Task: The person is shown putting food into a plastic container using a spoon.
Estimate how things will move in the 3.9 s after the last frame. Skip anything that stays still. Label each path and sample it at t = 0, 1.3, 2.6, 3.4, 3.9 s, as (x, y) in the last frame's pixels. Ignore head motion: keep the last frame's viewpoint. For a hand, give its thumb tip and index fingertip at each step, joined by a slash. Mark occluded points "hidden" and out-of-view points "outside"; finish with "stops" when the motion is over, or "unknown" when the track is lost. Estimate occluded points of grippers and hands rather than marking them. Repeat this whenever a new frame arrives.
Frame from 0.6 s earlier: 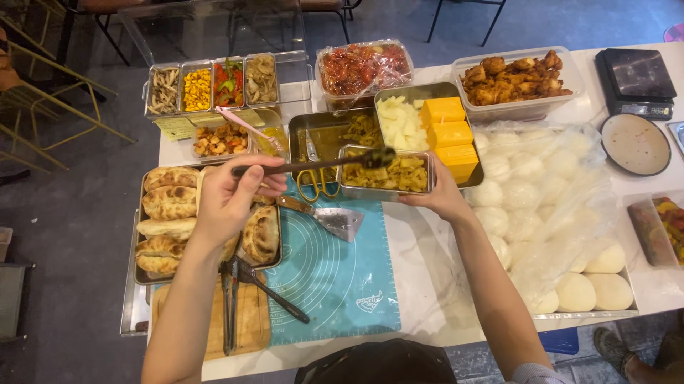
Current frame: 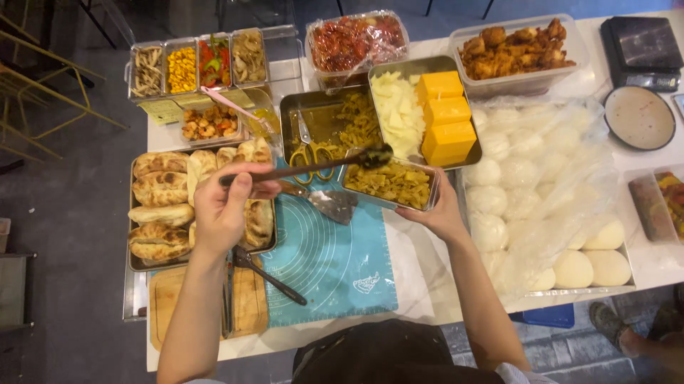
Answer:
dark wooden spoon: (309, 169) (344, 142) stops
small clear container of yellow-green chopped food: (389, 183) (416, 219) (415, 211) (404, 213) (295, 92)
left hand: (248, 176)/(266, 168) (354, 180)/(348, 165) (384, 239)/(385, 217) (344, 254)/(340, 229) (302, 256)/(299, 231)
right hand: (397, 212)/(415, 169) (403, 245)/(443, 222) (408, 237)/(442, 219) (397, 230)/(423, 187) (292, 102)/(306, 43)

